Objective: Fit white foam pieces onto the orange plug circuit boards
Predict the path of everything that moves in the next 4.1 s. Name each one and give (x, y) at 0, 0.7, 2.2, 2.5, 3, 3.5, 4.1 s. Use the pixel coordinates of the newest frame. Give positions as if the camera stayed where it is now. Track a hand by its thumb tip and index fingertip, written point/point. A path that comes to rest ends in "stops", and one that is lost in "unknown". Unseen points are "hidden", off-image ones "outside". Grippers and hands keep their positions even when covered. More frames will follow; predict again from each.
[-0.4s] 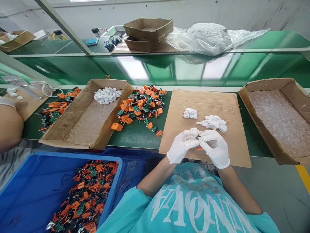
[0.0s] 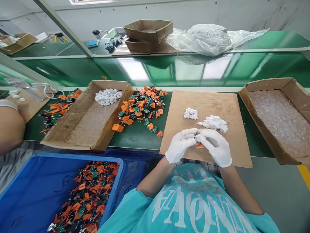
orange plug with circuit board: (199, 140) (192, 136) (191, 132) (190, 133) (189, 130) (184, 134) (182, 137)
left hand: (197, 139)/(196, 131) (191, 137)/(196, 140) (190, 132)/(193, 150) (189, 131)/(191, 152) (187, 127)/(190, 146) (196, 136)/(198, 137) (200, 140)/(196, 140)
right hand: (200, 141)/(200, 132) (197, 139)/(197, 132) (191, 142)/(192, 135) (194, 141)/(193, 134) (191, 143)/(189, 137) (193, 140)/(195, 131) (194, 145)/(190, 134)

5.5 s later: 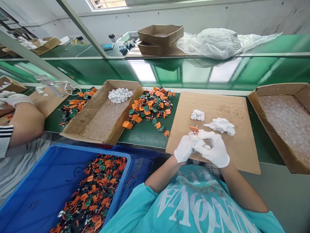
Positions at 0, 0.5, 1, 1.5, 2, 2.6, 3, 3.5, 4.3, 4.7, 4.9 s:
orange plug with circuit board: (194, 133) (193, 138) (189, 141) (189, 138) (192, 135) (191, 131) (183, 134) (183, 141) (184, 132) (188, 127) (187, 123)
left hand: (197, 137)/(197, 145) (200, 142)/(198, 148) (202, 140)/(204, 128) (202, 138)/(205, 140) (191, 133)/(196, 146) (191, 132)/(197, 148) (193, 135)/(199, 138) (196, 139)/(200, 129) (192, 137)/(193, 146) (191, 129)/(196, 140) (196, 129)/(196, 138)
right hand: (194, 147)/(197, 138) (197, 143)/(200, 142) (202, 141)/(200, 134) (201, 143)/(198, 132) (194, 145)/(193, 137) (196, 140)/(196, 139) (199, 141)/(197, 135) (198, 144)/(194, 136) (194, 138)/(195, 141) (191, 138)/(189, 130) (193, 134)/(189, 130)

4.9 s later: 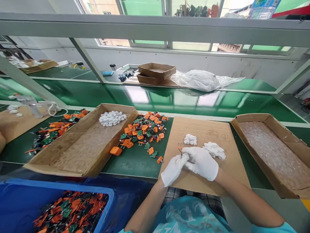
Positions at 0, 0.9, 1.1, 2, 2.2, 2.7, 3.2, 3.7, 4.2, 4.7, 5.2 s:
orange plug with circuit board: (183, 153) (192, 118) stops
large clump of white foam: (215, 150) (215, 150) (215, 150) (215, 150) (215, 150) (215, 150) (217, 153) (216, 152) (216, 154) stops
left hand: (188, 155)/(189, 164) (185, 153)/(190, 153) (187, 154)/(192, 155) (189, 160)/(193, 160) (189, 159)/(193, 159) (195, 159)/(197, 152) (212, 161)/(215, 141) (217, 150)/(214, 144) (215, 145)/(214, 146) (212, 149)/(214, 145) (216, 152)/(214, 149)
right hand: (186, 160)/(182, 155) (205, 134)/(203, 131) (213, 164)/(209, 160) (210, 171)/(209, 167) (212, 166)/(209, 162) (226, 167)/(228, 159) (219, 162)/(222, 154) (216, 159)/(219, 152) (222, 158)/(222, 151) (218, 162)/(220, 156) (221, 167)/(224, 163)

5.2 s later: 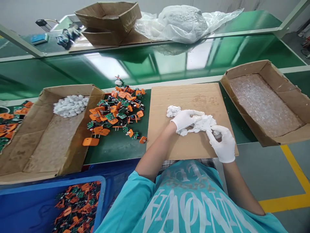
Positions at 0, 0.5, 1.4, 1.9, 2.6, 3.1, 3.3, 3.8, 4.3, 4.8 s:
large clump of white foam: (203, 123) (204, 124) (204, 126) (208, 128) (206, 127) (202, 127) stops
left hand: (204, 119)/(203, 115) (206, 123)/(204, 118) (201, 122)/(201, 117) (204, 136)/(213, 129) (193, 125)/(201, 117) (145, 138)/(148, 131) (159, 140)/(164, 135) (181, 139)/(188, 145) (137, 134)/(138, 128) (140, 134)/(137, 127)
right hand: (209, 132)/(212, 128) (203, 130)/(208, 128) (209, 136)/(210, 130) (208, 136)/(210, 138) (222, 136)/(219, 126) (208, 136)/(210, 131) (200, 142)/(203, 130) (181, 146)/(177, 131) (187, 137)/(186, 133) (190, 135)/(184, 133)

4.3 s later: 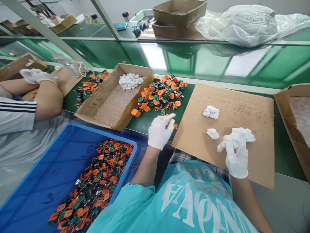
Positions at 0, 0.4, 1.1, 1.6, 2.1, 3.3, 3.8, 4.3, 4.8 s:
orange plug with circuit board: (175, 126) (175, 126) (175, 126) (175, 126) (175, 126) (175, 126) (175, 124) (175, 123) (185, 131)
left hand: (174, 122)/(175, 117) (173, 123)/(172, 116) (201, 136)/(201, 137) (213, 144)/(209, 150) (198, 136)/(203, 132) (198, 140)/(206, 136) (179, 124)/(181, 119) (177, 124)/(175, 116) (186, 127)/(187, 121)
right hand: (224, 142)/(223, 138) (228, 142)/(220, 137) (213, 146)/(210, 139) (208, 146)/(206, 137) (225, 145)/(222, 136) (227, 152)/(229, 137) (225, 151)/(223, 151) (223, 151)/(220, 145) (221, 152)/(221, 143)

